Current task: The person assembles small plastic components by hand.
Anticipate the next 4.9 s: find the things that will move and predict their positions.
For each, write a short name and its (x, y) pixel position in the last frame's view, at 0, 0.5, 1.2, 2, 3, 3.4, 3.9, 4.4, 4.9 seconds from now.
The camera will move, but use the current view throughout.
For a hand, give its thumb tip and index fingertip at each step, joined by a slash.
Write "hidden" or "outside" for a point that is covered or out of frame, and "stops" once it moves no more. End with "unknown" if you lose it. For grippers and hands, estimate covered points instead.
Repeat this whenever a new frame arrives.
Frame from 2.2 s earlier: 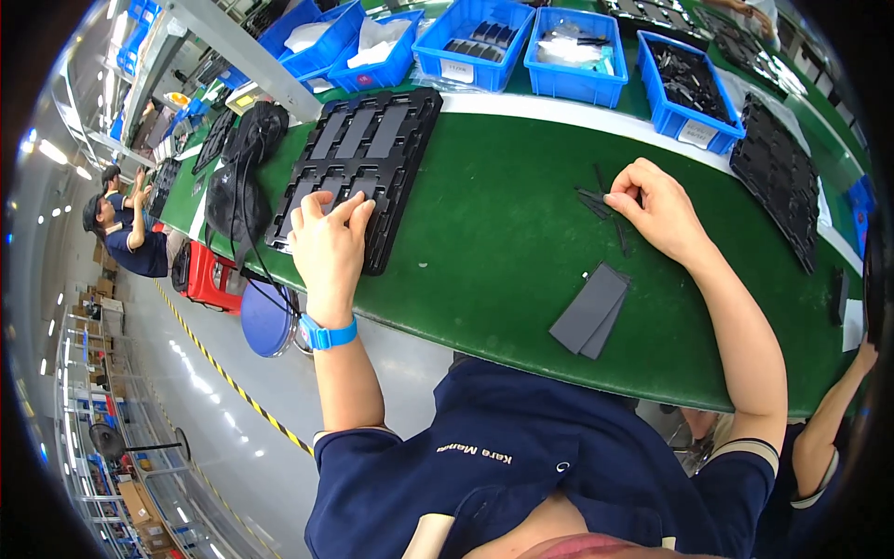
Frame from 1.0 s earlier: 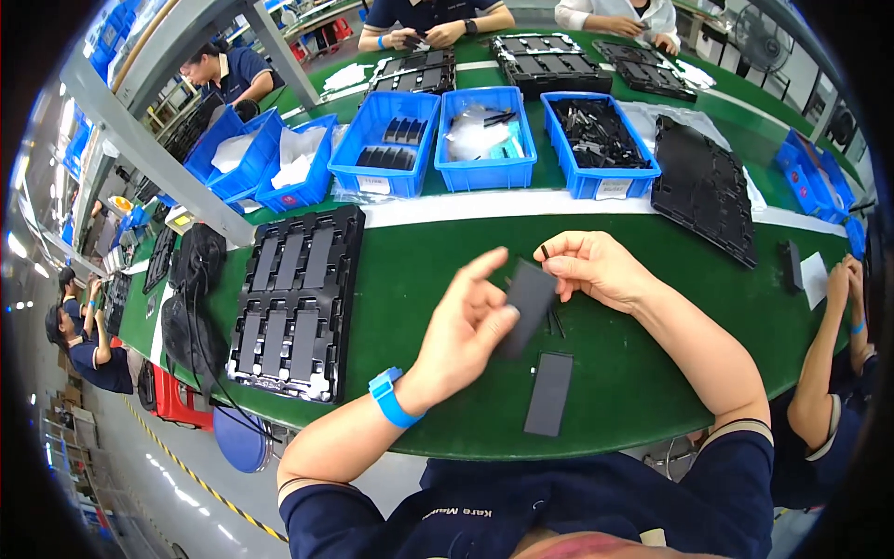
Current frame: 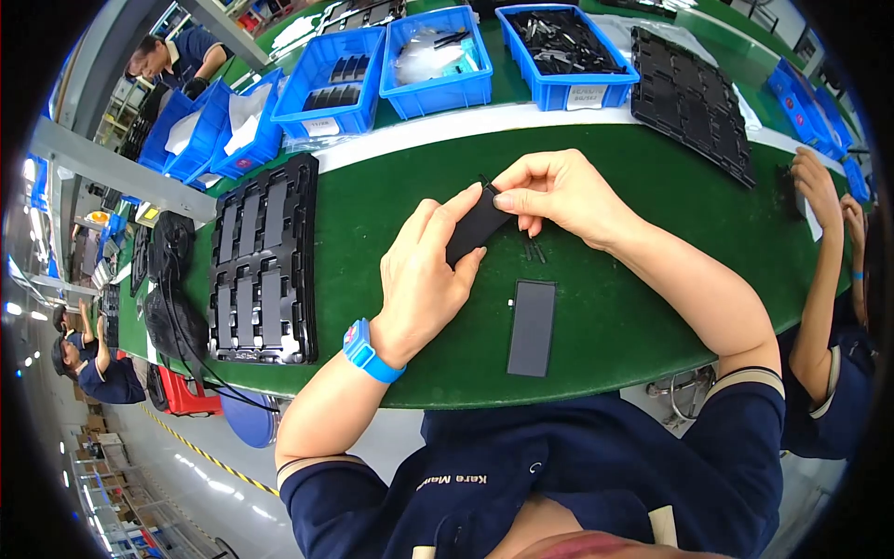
flat dark gray rectangular battery: (475, 224) (469, 220) (456, 217) (479, 219) (474, 226) (466, 216) (445, 207) (471, 222) (472, 221)
thin black plastic strip: (493, 191) (494, 185) (482, 178) (511, 179) (495, 190) (490, 185) (468, 170) hidden hidden
left hand: (472, 253)/(472, 189) (470, 248)/(465, 183) (468, 245)/(460, 181) (479, 252)/(469, 184) (479, 253)/(474, 190) (476, 245)/(460, 180) (463, 234)/(439, 167) (474, 250)/(465, 183) (476, 250)/(467, 183)
right hand: (497, 199)/(491, 193) (506, 197)/(487, 185) (503, 198)/(487, 180) (515, 189)/(502, 181) (492, 199)/(487, 193) (494, 177)/(484, 177) (521, 251)/(555, 231) (491, 181)/(487, 195) (492, 183)/(488, 194)

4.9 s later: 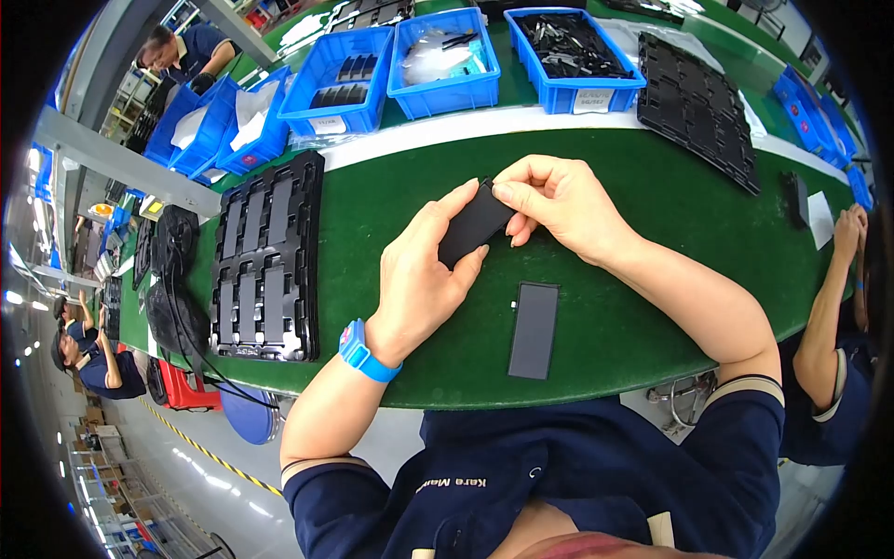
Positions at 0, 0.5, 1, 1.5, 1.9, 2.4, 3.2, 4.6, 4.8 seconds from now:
flat dark gray rectangular battery: (475, 224) (417, 201) (403, 225) stops
flat dark gray rectangular battery: (532, 330) (532, 330) (532, 330) (532, 330) (534, 324) (537, 311) (474, 214) (484, 222) (483, 220)
thin black plastic strip: hidden hidden hidden hidden hidden hidden (504, 168) (504, 186) (503, 186)
left hand: (479, 252)/(471, 185) (428, 227)/(411, 171) (391, 490)/(496, 456) unknown
right hand: (496, 186)/(492, 196) (519, 161)/(513, 170) (520, 187)/(519, 184) (517, 191)/(517, 188) (512, 213)/(523, 201) (515, 186)/(511, 177) (511, 178)/(499, 167) (502, 194)/(497, 187) (501, 194)/(497, 186)

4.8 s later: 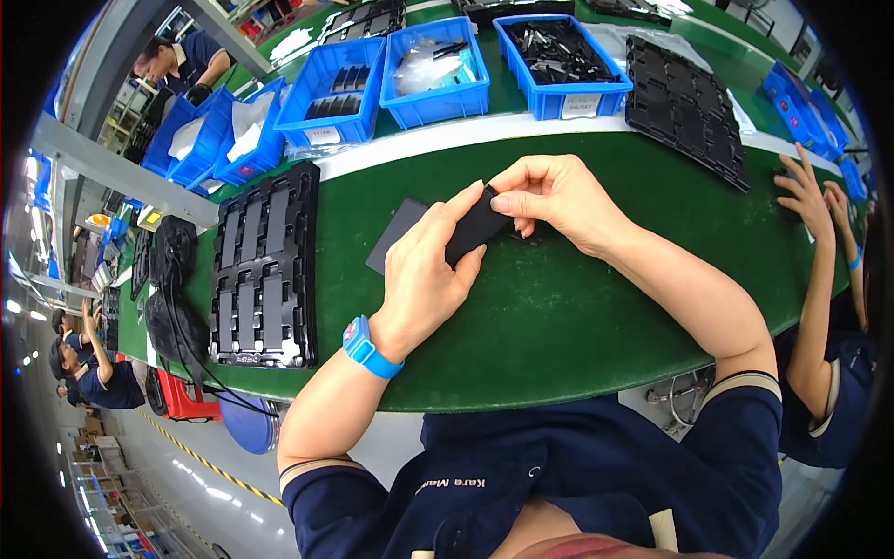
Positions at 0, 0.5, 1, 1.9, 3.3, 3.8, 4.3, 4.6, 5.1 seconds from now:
flat dark gray rectangular battery: (475, 226) (388, 206) (397, 223) (365, 211) (365, 211) (382, 209) (382, 220) stops
left hand: (477, 253)/(478, 186) (397, 226)/(374, 172) (411, 244)/(385, 191) (406, 234)/(374, 174) (482, 287)/(462, 204) (423, 272)/(391, 199) (404, 269)/(371, 206) (402, 267)/(373, 207) (396, 264)/(376, 204)
right hand: (492, 201)/(488, 193) (510, 185)/(505, 168) (513, 202)/(523, 193) (517, 189)/(512, 182) (521, 176)/(517, 155) (521, 183)/(525, 168) (515, 188)/(516, 176) (514, 192)/(513, 179) (511, 183)/(499, 169)

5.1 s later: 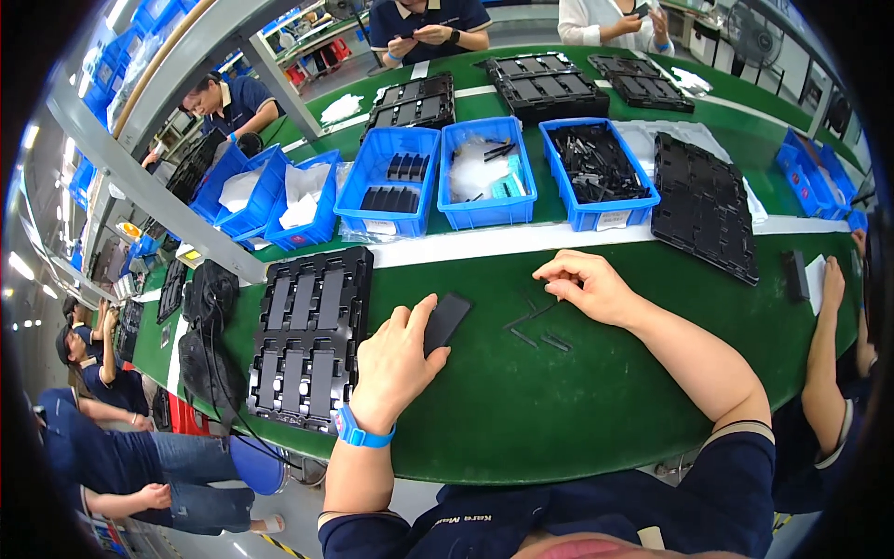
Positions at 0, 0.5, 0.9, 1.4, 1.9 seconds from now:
flat dark gray rectangular battery: (443, 324) (442, 321) (441, 318) (445, 320) (463, 329)
right hand: (548, 288)/(539, 274) (553, 285)/(554, 278) (553, 280)/(546, 272) (549, 274)/(546, 267) (641, 228)/(624, 225)

